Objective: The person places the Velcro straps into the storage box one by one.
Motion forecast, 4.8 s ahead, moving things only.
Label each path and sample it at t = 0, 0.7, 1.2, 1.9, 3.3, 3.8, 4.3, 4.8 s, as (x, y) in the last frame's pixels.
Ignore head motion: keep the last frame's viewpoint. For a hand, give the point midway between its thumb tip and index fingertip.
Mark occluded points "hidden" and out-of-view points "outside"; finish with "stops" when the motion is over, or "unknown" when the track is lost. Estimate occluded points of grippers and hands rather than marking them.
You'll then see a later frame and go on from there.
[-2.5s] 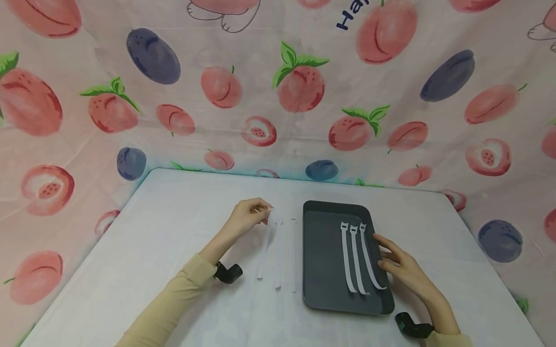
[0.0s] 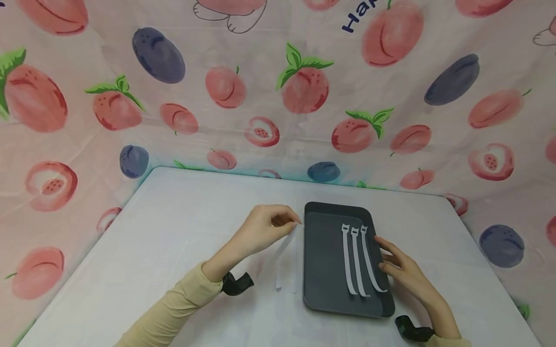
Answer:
white Velcro strap: (279, 256) (287, 263) (305, 256) (332, 253) (336, 258) (337, 263) (337, 264) (338, 267)
left hand: (299, 224) (310, 221) (324, 212) (347, 208) (340, 219) (340, 225) (338, 229) (338, 232)

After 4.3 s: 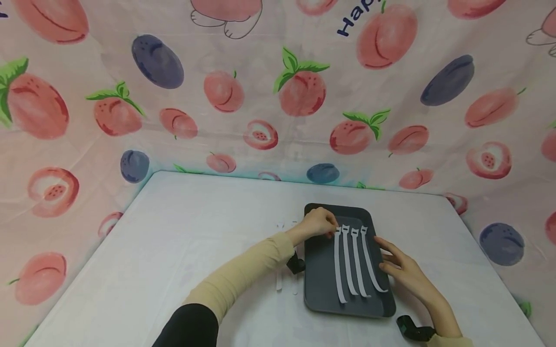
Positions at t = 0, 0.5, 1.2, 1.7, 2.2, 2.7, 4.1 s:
left hand: (337, 230) (338, 233) (334, 222) (325, 220) (309, 215) (290, 212) (276, 215)

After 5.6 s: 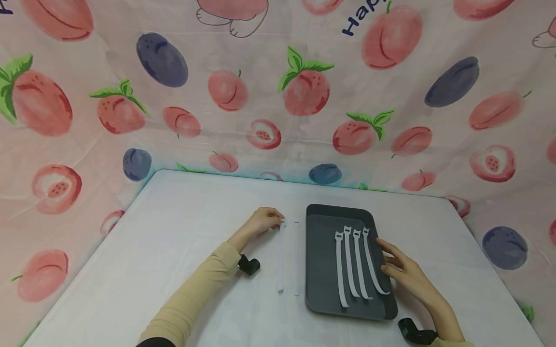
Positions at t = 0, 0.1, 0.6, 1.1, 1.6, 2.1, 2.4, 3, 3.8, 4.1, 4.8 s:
left hand: (284, 220) (284, 220) (283, 220) (282, 220) (282, 218) (282, 218) (281, 219) (281, 219) (284, 219) (286, 218) (296, 217)

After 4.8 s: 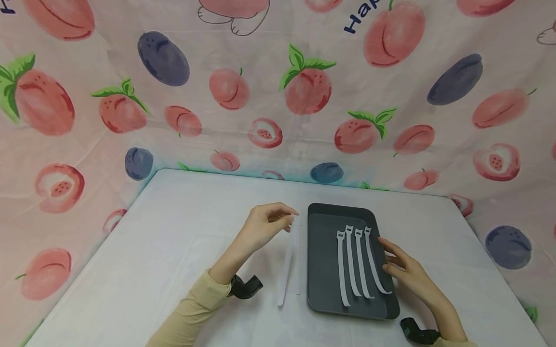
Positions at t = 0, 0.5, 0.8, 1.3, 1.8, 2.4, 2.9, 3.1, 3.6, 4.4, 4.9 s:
white Velcro strap: (288, 259) (305, 257) (314, 253) (325, 250) (331, 244) (330, 243) (331, 244) (331, 245) stops
left hand: (297, 217) (313, 211) (322, 205) (331, 200) (336, 197) (334, 202) (334, 205) (335, 206) (334, 213) stops

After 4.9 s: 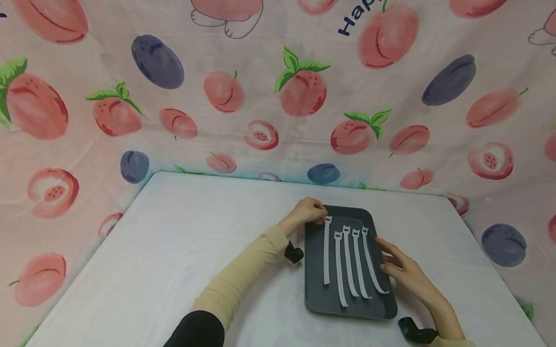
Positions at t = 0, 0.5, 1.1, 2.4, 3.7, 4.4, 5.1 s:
white Velcro strap: (296, 268) (296, 268) (296, 268) (296, 268) (291, 258) (290, 258) (286, 256)
left hand: (328, 213) (328, 209) (320, 209) (289, 217) (296, 222) (295, 220) (295, 215)

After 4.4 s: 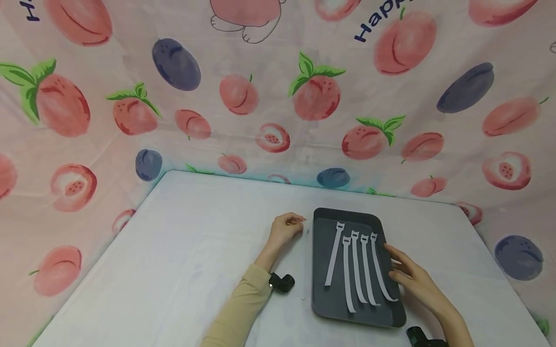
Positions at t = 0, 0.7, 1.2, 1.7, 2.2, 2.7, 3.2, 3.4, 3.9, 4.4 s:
white Velcro strap: (305, 260) (303, 258) (304, 255) (306, 254) (308, 253) (316, 257) (321, 263) stops
left hand: (304, 223) (304, 218) (307, 213) (312, 211) (315, 211) (320, 211) (325, 217) (326, 218) (324, 220) (325, 224)

